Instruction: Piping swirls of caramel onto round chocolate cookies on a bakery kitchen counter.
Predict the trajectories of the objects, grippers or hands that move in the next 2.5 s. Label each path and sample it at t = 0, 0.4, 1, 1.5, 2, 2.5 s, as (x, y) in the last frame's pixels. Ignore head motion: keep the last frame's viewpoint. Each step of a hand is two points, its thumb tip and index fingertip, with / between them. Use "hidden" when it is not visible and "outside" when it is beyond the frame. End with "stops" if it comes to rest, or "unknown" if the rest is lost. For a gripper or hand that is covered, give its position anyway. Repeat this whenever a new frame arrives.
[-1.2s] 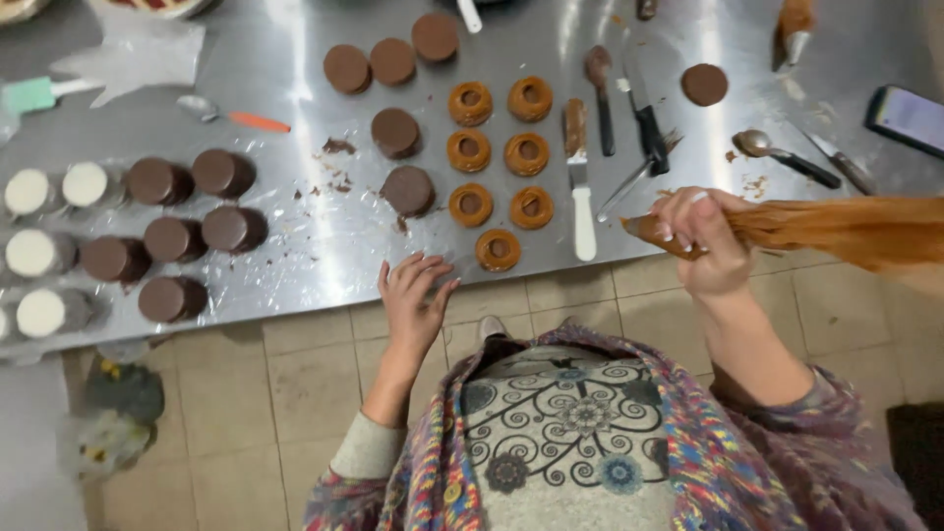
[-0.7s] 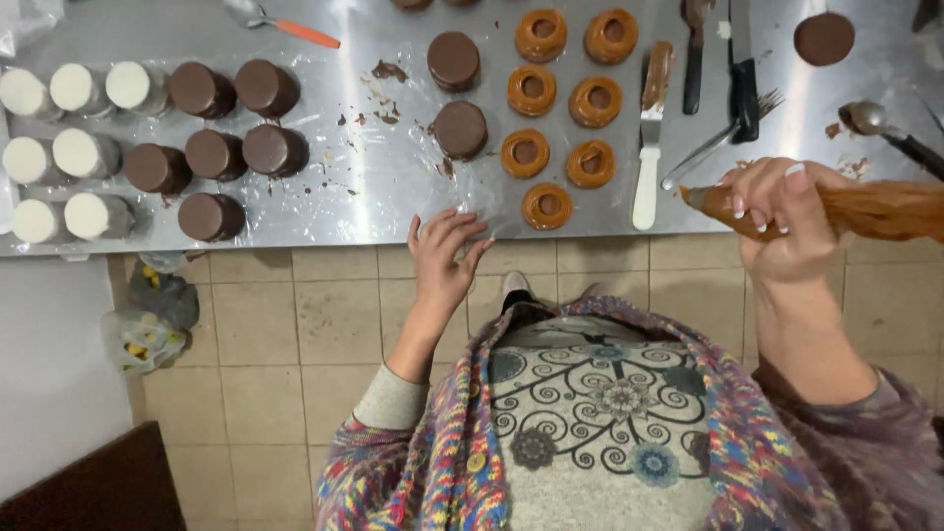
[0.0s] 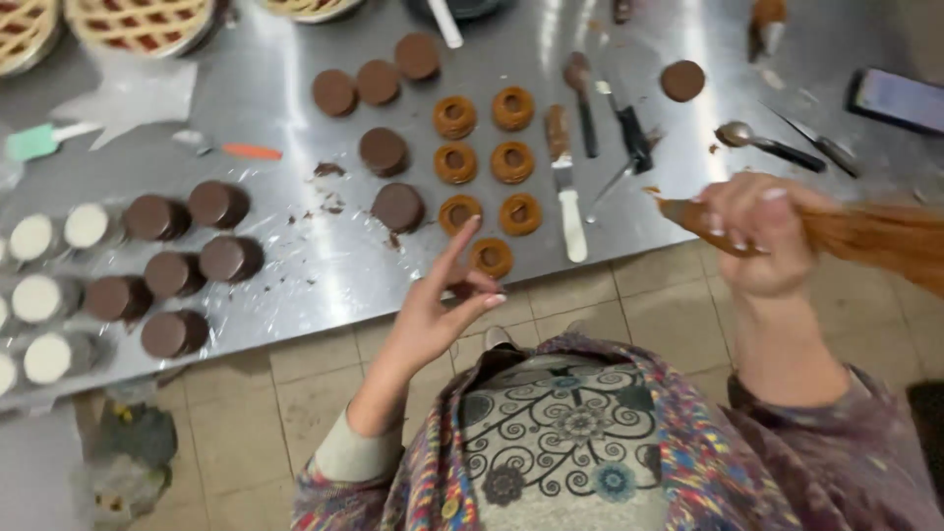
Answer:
caramel-filled piping bag: (826, 233) (805, 224) (676, 169) (564, 214) (723, 137) (826, 73)
left hand: (498, 302)/(473, 220) (476, 293)/(454, 228) (564, 301)/(550, 225) (638, 236)/(639, 198) (699, 209)/(677, 182) (685, 207)/(681, 184)
right hand: (779, 199)/(751, 244) (732, 194)/(709, 236) (602, 216)/(603, 222) (615, 230)/(609, 193) (728, 160)/(715, 128) (825, 53)/(815, 109)

